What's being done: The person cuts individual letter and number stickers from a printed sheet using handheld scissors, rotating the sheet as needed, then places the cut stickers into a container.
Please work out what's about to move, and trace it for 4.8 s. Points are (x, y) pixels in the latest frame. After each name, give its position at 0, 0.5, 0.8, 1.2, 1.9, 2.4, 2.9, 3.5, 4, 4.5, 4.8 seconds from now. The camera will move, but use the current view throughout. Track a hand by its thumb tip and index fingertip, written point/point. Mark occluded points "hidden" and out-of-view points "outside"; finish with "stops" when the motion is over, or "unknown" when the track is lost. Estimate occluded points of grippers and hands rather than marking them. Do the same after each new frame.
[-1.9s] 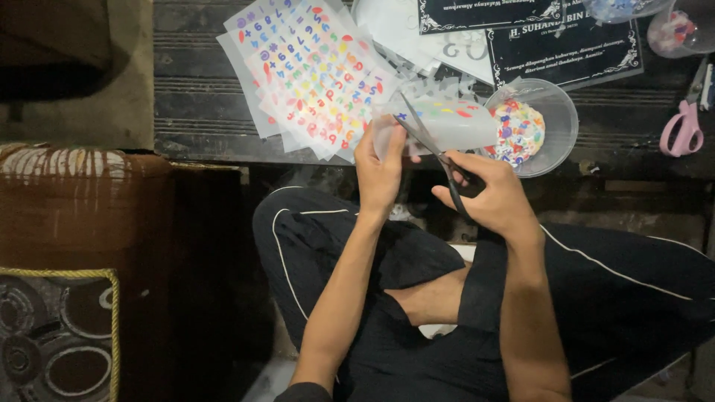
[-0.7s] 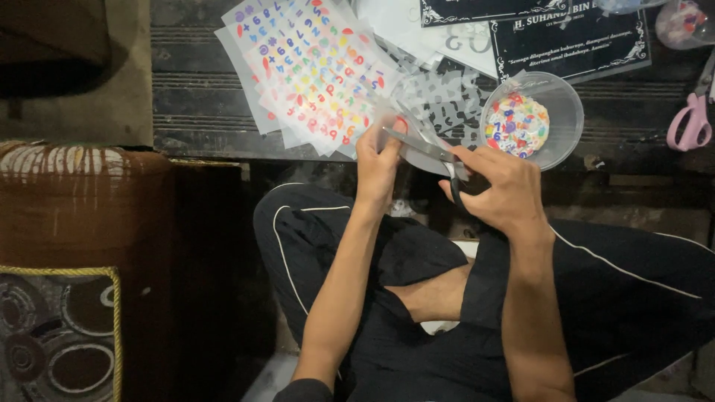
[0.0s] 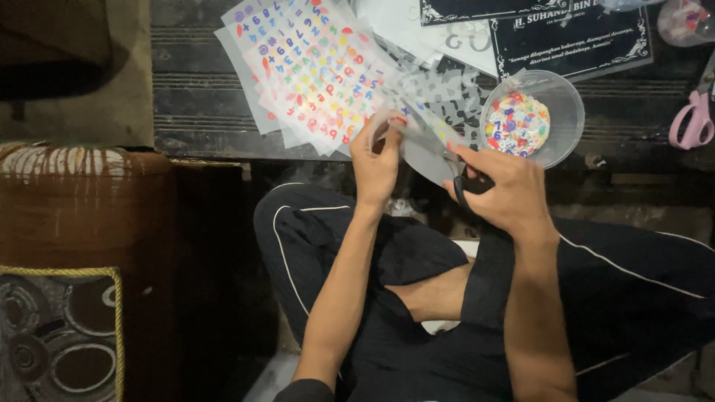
black-handled scissors: (454, 165) (470, 124) (470, 122) (467, 127) (468, 163) (428, 190) (424, 172) (429, 164) (431, 164) (433, 164) (445, 173)
partly cut alphabet sticker sheet: (427, 140) (432, 151) (438, 157) (443, 163) (422, 125) (417, 111) (430, 86) (434, 95) (432, 100) (431, 111) (423, 136)
left hand: (401, 121)/(407, 125) (426, 131)/(426, 128) (439, 145)/(435, 121) (436, 141)/(435, 119) (404, 124)/(406, 125) (374, 114)/(372, 118) (392, 117)/(393, 121) (403, 117)/(403, 123) (403, 117)/(403, 124) (402, 120)/(406, 130) (409, 137)/(407, 143)
right hand: (448, 182)/(456, 151) (428, 156)/(452, 130) (433, 153)/(453, 130) (441, 150)/(455, 127) (433, 186)/(445, 157) (433, 220)/(418, 213) (416, 191)/(414, 193) (422, 184)/(419, 182) (424, 183)/(422, 184) (427, 185)/(430, 187) (442, 197)/(444, 198)

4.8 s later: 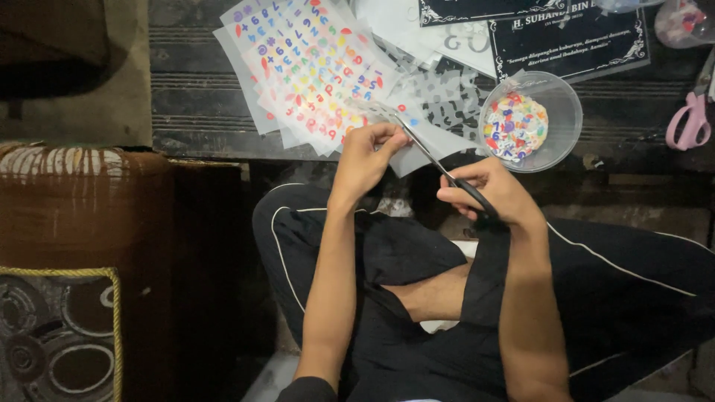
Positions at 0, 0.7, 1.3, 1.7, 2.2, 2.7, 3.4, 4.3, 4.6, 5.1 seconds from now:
black-handled scissors: (445, 173) (432, 157) (436, 165) (436, 166) (437, 166) (438, 165) (436, 165) (435, 166) (437, 166) (441, 167)
partly cut alphabet sticker sheet: (422, 136) (417, 85) (423, 89) (426, 92) (434, 100) (433, 99) (429, 106) (422, 122) (423, 124) (423, 133)
left hand: (409, 137)/(407, 143) (398, 120)/(397, 122) (391, 119)/(394, 117) (389, 118)/(383, 101) (396, 119)/(366, 118) (397, 121)/(379, 110) (398, 116)/(402, 119) (399, 117)/(404, 123) (404, 119)/(409, 124) (409, 126)/(413, 130)
right hand: (441, 197)/(444, 198) (427, 175)/(429, 176) (429, 185)/(430, 177) (432, 187)/(429, 176) (435, 188)/(431, 178) (437, 191)/(434, 179) (433, 185)/(430, 172) (430, 190)/(431, 187) (430, 189)/(430, 184) (439, 193)/(440, 192)

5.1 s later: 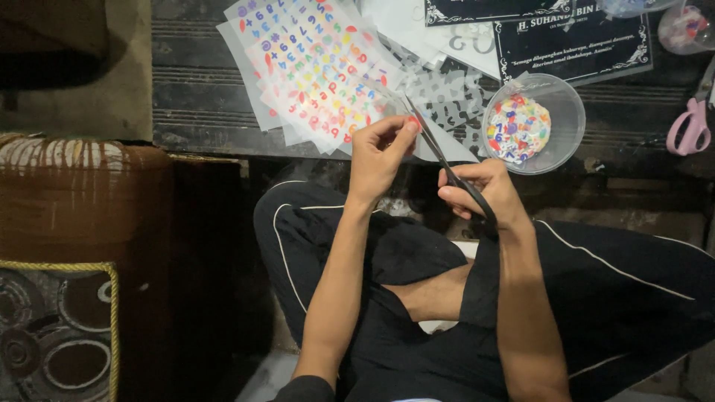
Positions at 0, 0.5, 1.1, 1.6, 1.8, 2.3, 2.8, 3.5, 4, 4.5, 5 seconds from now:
black-handled scissors: (446, 166) (448, 167) (451, 167) (454, 172) (454, 173) (458, 177) (455, 154) (597, 128) (633, 141) (598, 132) (518, 108)
partly cut alphabet sticker sheet: (430, 132) (430, 134) (430, 136) (427, 143) (427, 143) (425, 150) (411, 141) (411, 141) (411, 141) (419, 143) (420, 99)
small red cut-out sticker: hidden hidden (421, 126) (421, 133) (420, 135) (421, 142) (418, 128) (497, 138) (511, 103) hidden hidden
left hand: (415, 124)/(418, 128) (418, 129)/(420, 130) (420, 130)/(422, 134) (422, 141)/(422, 148) (421, 143)/(421, 151) (417, 151)/(420, 155) (417, 133)/(420, 137) (486, 141)/(488, 143) (502, 109)/(509, 105) (400, 143)/(388, 112) (395, 106)/(372, 85)
right hand: (443, 193)/(444, 191) (444, 193)/(444, 189) (449, 192)/(449, 189) (453, 198)/(451, 193) (452, 199)/(452, 195) (462, 202)/(456, 195) (447, 169)/(448, 166) (580, 111)/(586, 113) (617, 127)/(620, 123) (590, 112)/(591, 114) (490, 117)/(496, 118)

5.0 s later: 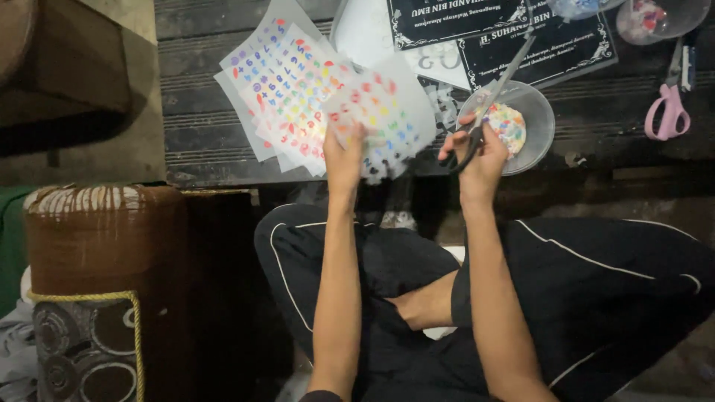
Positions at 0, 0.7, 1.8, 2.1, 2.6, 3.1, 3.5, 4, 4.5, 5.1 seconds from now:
black-handled scissors: (480, 117) (444, 128) (468, 123) (388, 179) (394, 173) (413, 174) (414, 173) (413, 172) (417, 168) (413, 178)
partly cut alphabet sticker sheet: (382, 117) (380, 128) (369, 111) (332, 113) (351, 107) (367, 117) (365, 117) (366, 112) (366, 120) (374, 127)
left hand: (369, 126)/(350, 109) (368, 135)/(360, 116) (367, 125)/(359, 123) (345, 118)/(341, 122) (367, 126)/(358, 125) (394, 137)/(386, 133) (395, 136)/(389, 138) (386, 136)/(385, 143) (400, 125)/(396, 141) (400, 143)/(405, 163)
right hand: (454, 128)/(464, 128) (413, 146)/(427, 135) (420, 153)/(446, 129) (388, 221)/(381, 190) (398, 206)/(384, 180) (424, 221)/(407, 190) (425, 221)/(411, 191) (419, 216)/(408, 188) (425, 207)/(405, 183) (405, 219)/(396, 209)

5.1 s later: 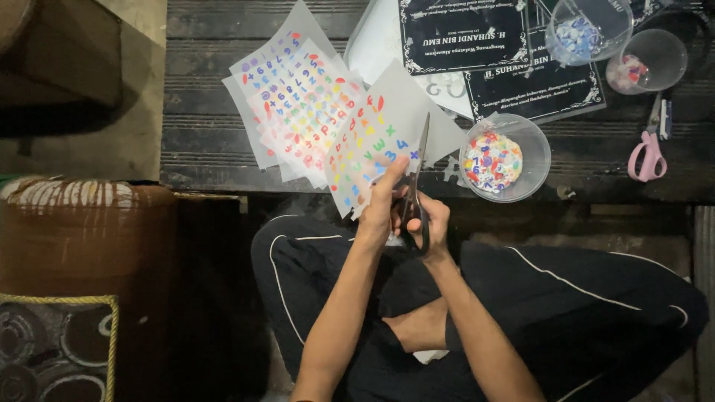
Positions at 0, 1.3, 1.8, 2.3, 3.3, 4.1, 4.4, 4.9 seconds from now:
partly cut alphabet sticker sheet: (385, 136) (378, 137) (360, 134) (357, 136) (410, 149) (412, 168) (412, 168) (422, 162)
left hand: (403, 155)/(400, 177) (403, 154)/(402, 171) (408, 155)/(373, 149) (413, 156)/(384, 154) (401, 159)/(378, 173) (388, 159)/(367, 153) (389, 159)/(368, 152) (391, 155)/(380, 140)
right hand: (409, 226)/(394, 218) (410, 225)/(402, 211) (426, 229)/(410, 212) (425, 228)/(413, 218) (422, 230)/(420, 222) (425, 227)/(419, 214) (425, 226)/(420, 213) (427, 218)/(411, 214)

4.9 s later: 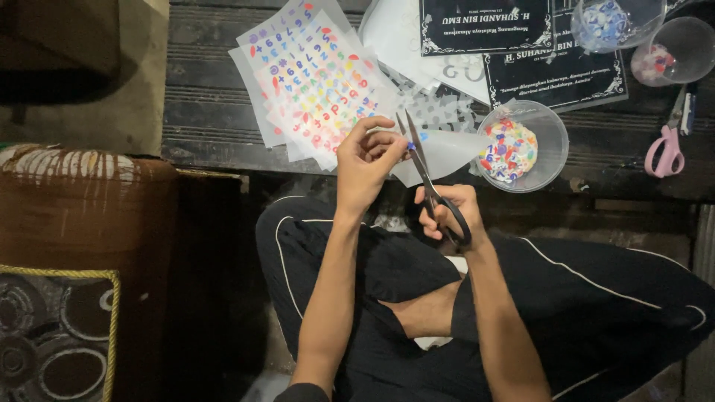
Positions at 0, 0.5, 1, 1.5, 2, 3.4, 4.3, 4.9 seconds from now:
black-handled scissors: (427, 181) (428, 183) (431, 193) (438, 196) (420, 201) (429, 184) (425, 181) (428, 187)
partly cut alphabet sticker sheet: (436, 151) (461, 149) (441, 161) (447, 140) (369, 100) (420, 113) (407, 115) (423, 141)
left hand: (404, 142)/(392, 125) (417, 152)/(411, 140) (406, 176)/(406, 172) (410, 151)/(411, 147) (380, 131)/(374, 131) (415, 150)/(407, 154) (415, 146)/(403, 156) (412, 156)/(404, 157)
right hand: (437, 210)/(419, 204) (426, 214)/(414, 194) (423, 226)/(437, 206) (423, 225)/(422, 206) (434, 238)/(406, 211) (445, 205)/(411, 204) (433, 198)/(408, 206) (434, 211)/(426, 212)

